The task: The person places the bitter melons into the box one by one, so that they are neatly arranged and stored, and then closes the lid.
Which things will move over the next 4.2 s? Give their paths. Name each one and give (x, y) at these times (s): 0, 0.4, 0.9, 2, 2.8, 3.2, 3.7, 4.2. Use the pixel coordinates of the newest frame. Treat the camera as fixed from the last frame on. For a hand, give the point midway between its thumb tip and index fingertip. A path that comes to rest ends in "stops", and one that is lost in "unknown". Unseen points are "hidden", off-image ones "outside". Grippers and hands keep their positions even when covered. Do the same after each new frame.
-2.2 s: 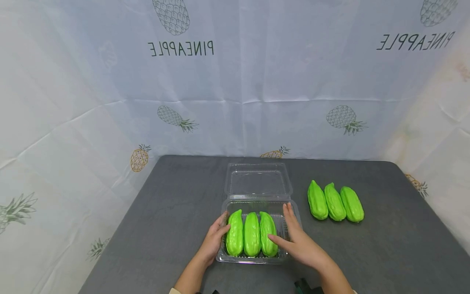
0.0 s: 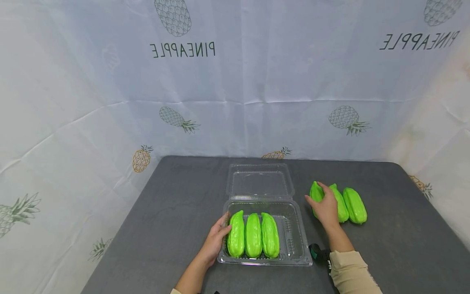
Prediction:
green bitter melon: (317, 199) (314, 198) (309, 202) (311, 206) (316, 210) (316, 211) (311, 215) (303, 217)
right hand: (315, 192) (314, 194) (307, 198) (307, 199) (312, 200) (312, 201) (308, 202) (299, 206)

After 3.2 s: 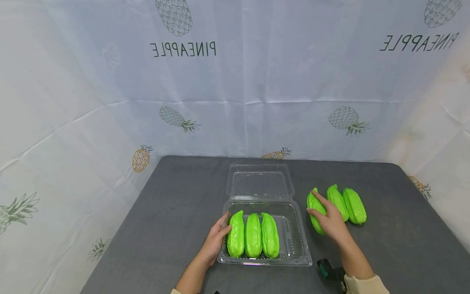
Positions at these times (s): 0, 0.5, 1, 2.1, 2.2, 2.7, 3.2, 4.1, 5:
green bitter melon: (316, 212) (312, 215) (303, 217) (283, 222) (282, 222) (281, 224) (282, 224) (284, 228) (287, 234)
right hand: (312, 201) (308, 203) (299, 206) (279, 213) (278, 214) (276, 218) (275, 219) (272, 223) (276, 218)

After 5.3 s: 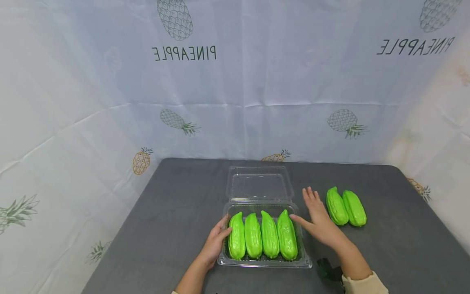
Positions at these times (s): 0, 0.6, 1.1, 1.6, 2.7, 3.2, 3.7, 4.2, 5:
green bitter melon: (336, 207) (336, 207) (336, 207) (336, 207) (327, 206) (327, 208) (319, 207) (308, 215) (285, 221)
right hand: (299, 204) (325, 188) (327, 191) (327, 195) (323, 199) (323, 198) (314, 194) (303, 201) (279, 206)

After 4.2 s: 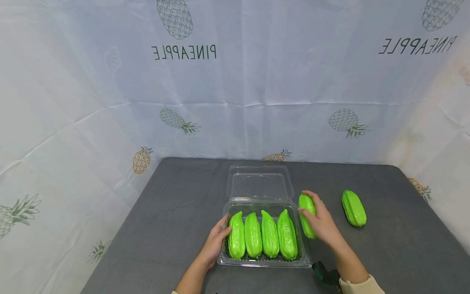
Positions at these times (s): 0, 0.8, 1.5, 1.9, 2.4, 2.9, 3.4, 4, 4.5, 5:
green bitter melon: (308, 216) (285, 221) (262, 220) (251, 222) (244, 228) stops
right hand: (303, 201) (279, 206) (256, 206) (246, 208) (239, 214) (238, 218) (238, 216) (248, 213) (265, 215) (281, 213)

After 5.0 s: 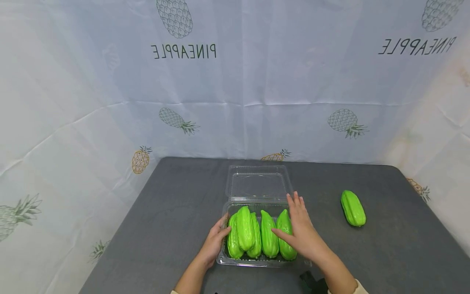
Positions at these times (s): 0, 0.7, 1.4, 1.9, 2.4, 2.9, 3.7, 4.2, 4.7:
green bitter melon: (353, 208) (353, 208) (353, 208) (353, 208) (350, 206) (350, 206) (339, 205) (331, 209) (322, 212)
right hand: (281, 213) (322, 202) (341, 192) (344, 195) (345, 202) (347, 202) (339, 198) (331, 202) (323, 205)

